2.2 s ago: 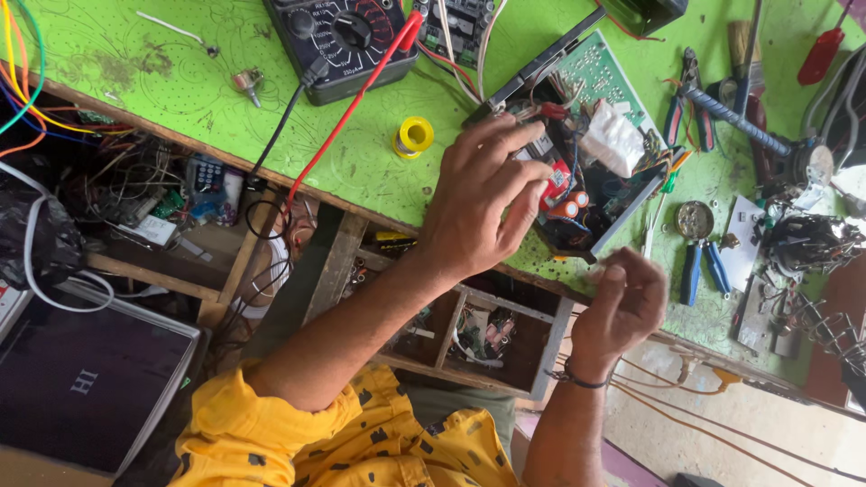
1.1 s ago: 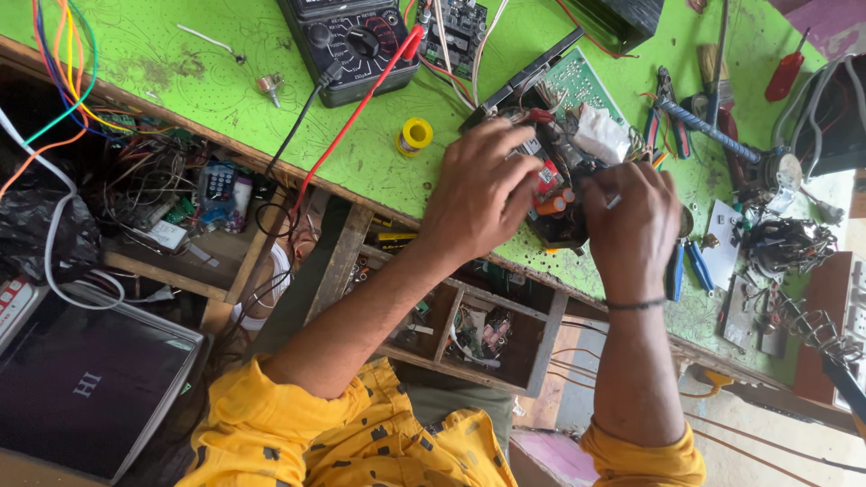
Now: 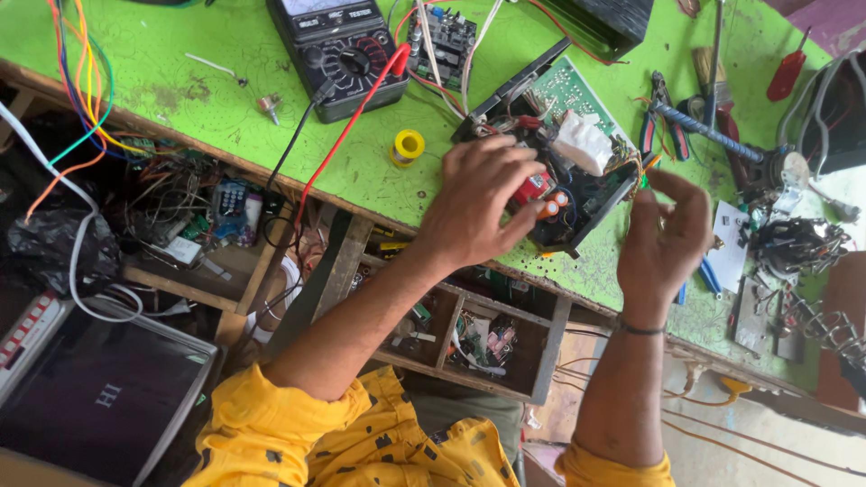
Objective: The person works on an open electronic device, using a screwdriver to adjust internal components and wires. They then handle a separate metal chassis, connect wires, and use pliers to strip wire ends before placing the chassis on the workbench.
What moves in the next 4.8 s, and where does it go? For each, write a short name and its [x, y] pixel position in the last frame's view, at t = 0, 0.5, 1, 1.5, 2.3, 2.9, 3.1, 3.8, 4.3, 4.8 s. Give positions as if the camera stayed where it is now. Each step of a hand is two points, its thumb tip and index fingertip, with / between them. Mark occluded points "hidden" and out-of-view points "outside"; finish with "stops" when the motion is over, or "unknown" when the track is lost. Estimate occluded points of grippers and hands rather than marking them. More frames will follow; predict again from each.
white plastic sheet: [583, 142] [625, 144] [659, 180] [583, 173] [580, 177] [575, 184] [575, 186] [582, 193] [581, 186] [578, 186]
left hand: [540, 208]/[538, 164] [523, 192]/[524, 169] [525, 191]/[525, 168] [546, 222]/[558, 159] [561, 206]/[552, 180] [560, 203]/[556, 153] [556, 202]/[555, 155] [567, 215]/[561, 161] [562, 203]/[566, 153] [568, 194]/[560, 154]
right hand: [642, 183]/[657, 167] [642, 157]/[657, 136] [669, 194]/[681, 176] [594, 199]/[607, 193] [608, 199]/[604, 169] [583, 214]/[595, 188] [572, 213]/[592, 189] [576, 232]/[590, 174] [573, 229]/[593, 165] [584, 222]/[587, 176]

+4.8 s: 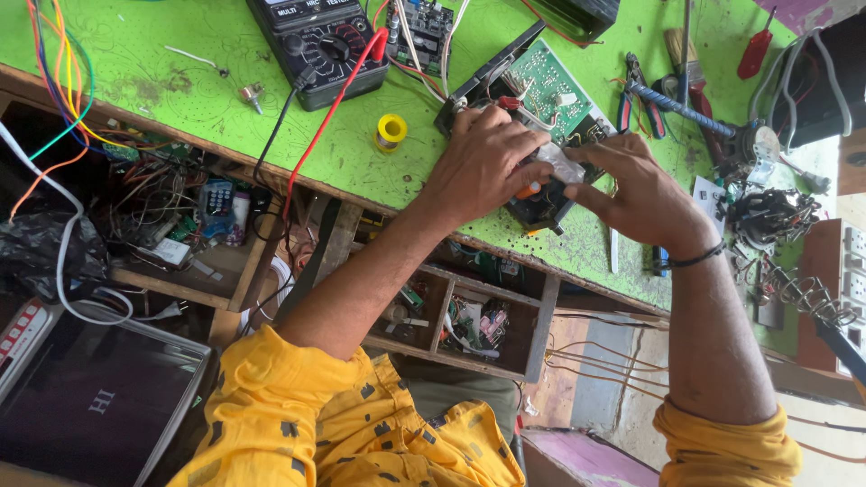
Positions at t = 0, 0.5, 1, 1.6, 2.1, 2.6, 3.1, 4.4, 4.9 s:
white plastic sheet: [559, 162] [545, 151] [562, 150] [559, 147] [559, 150] [562, 148] stops
left hand: [550, 171]/[540, 133] [536, 161]/[529, 130] [539, 163]/[544, 143] [536, 168]/[532, 152] [542, 169]/[540, 143] [541, 166]/[536, 154] [550, 176]/[536, 154] [533, 173]/[533, 147] [537, 171]/[538, 137]
right hand: [566, 197]/[567, 152] [552, 183]/[572, 162] [561, 176]/[580, 151] [569, 171]/[585, 159] [567, 173]/[582, 158] [572, 173]/[589, 161] [568, 177]/[581, 161] [576, 165]/[583, 148] [576, 164]/[584, 142]

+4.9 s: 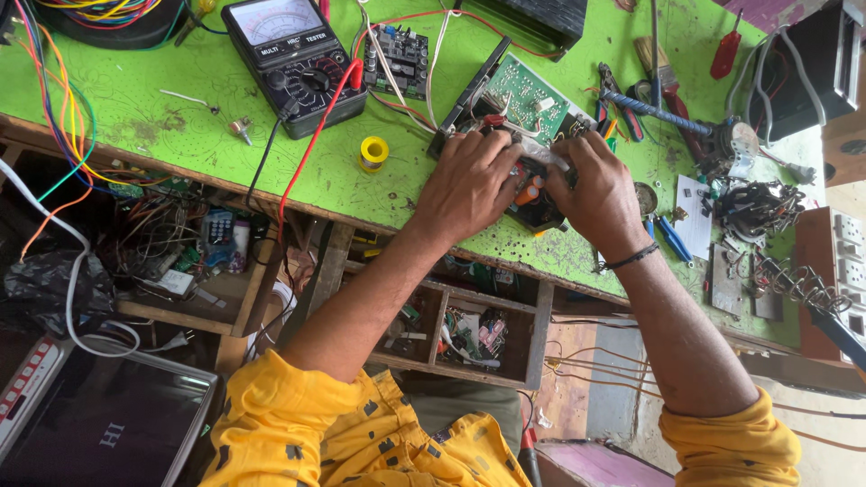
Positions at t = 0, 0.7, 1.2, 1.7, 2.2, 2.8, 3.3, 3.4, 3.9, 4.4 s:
open black electronic device: [520, 135] [517, 135] [518, 138] [528, 149] [528, 151] [530, 152] stops
left hand: [516, 181]/[514, 148] [517, 183]/[513, 155] [534, 165]/[521, 147] [525, 147]/[549, 59] [523, 142]/[529, 79] [528, 140]/[544, 65] [528, 144]/[546, 58] stops

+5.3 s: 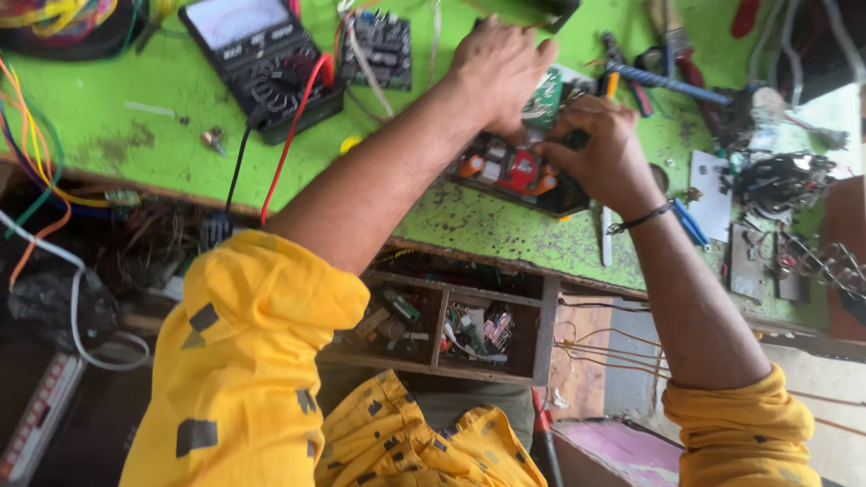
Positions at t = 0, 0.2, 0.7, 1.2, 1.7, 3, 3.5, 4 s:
open black electronic device: [528, 138] [534, 137] [530, 130] [530, 130] [530, 130] [506, 127] [505, 126] [536, 127]
white plastic sheet: [536, 137] [546, 152] stops
white wires: [368, 73] [368, 73] [368, 73] [368, 73] [368, 73] [368, 73] [368, 73] [425, 59]
thin red and black wires: outside outside outside outside outside outside outside [419, 79]
left hand: [521, 147]/[546, 34] [538, 140]/[552, 23] [491, 210]/[477, 200] [489, 214]/[476, 197] [466, 198]/[463, 188] [474, 181]/[470, 177] [353, 172]/[338, 151] [415, 102]/[387, 55]
right hand: [543, 155]/[558, 144] [656, 114]/[659, 99] [647, 119]/[644, 115] [573, 187]/[576, 149] [600, 200]/[599, 186] [548, 232]/[553, 224] [532, 199]/[577, 157] [586, 207]/[607, 164]

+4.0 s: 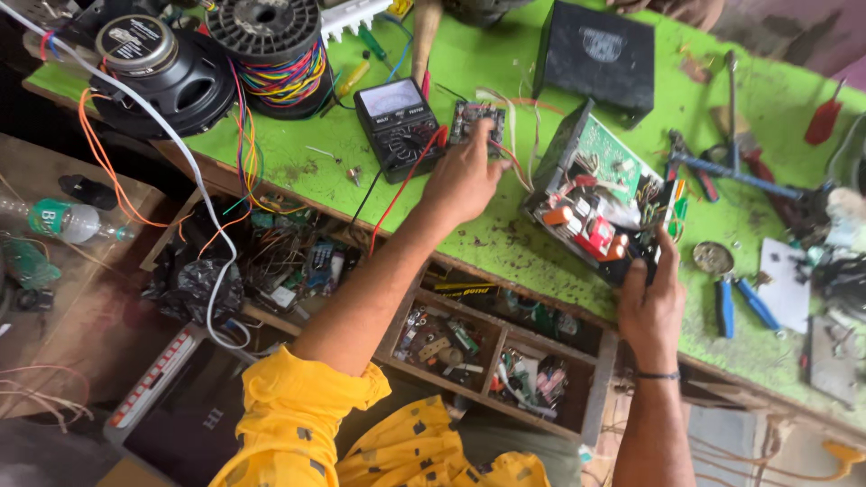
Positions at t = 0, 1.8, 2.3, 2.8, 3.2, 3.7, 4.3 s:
open black electronic device: [602, 196] [605, 224] stops
white wires: [514, 135] [451, 228] [451, 228] [471, 222] [432, 256] [418, 246] [446, 236]
thin red and black wires: [507, 149] [391, 299] [396, 286] [413, 277] [437, 286] [400, 264] [428, 223]
left hand: [502, 165]/[487, 130] [369, 337]/[378, 327] [377, 339]/[385, 340] [372, 370]/[369, 387] [450, 309]/[433, 277] [435, 298]/[418, 282] [395, 220]/[388, 221]

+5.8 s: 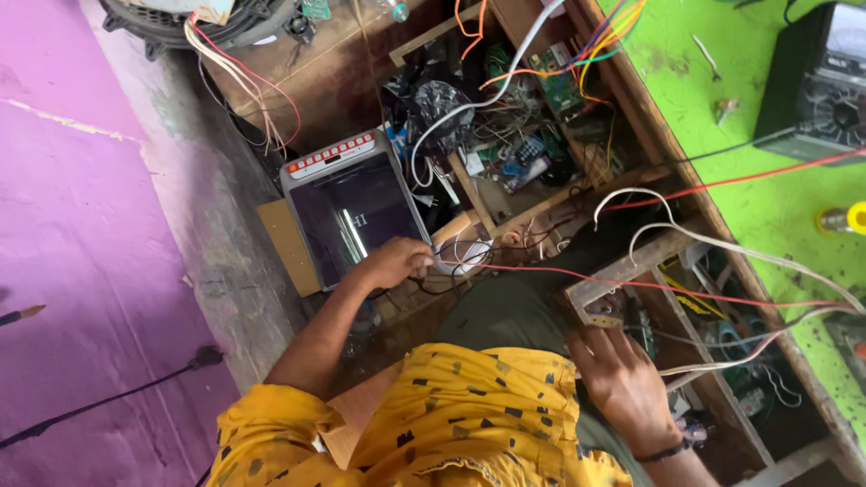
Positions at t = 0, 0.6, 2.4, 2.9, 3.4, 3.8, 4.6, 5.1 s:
white wires: [724, 277] [733, 284] [705, 295] stops
thin red and black wires: [582, 276] [591, 278] [695, 315] stops
ribbed metal chassis with grey cable: hidden hidden hidden hidden hidden outside [658, 271] [715, 130]
left hand: [430, 260]/[431, 262] [438, 279]/[436, 282] [447, 215]/[441, 183] [531, 73]/[524, 7] unknown
right hand: [584, 357]/[577, 339] [587, 377]/[580, 346] unknown

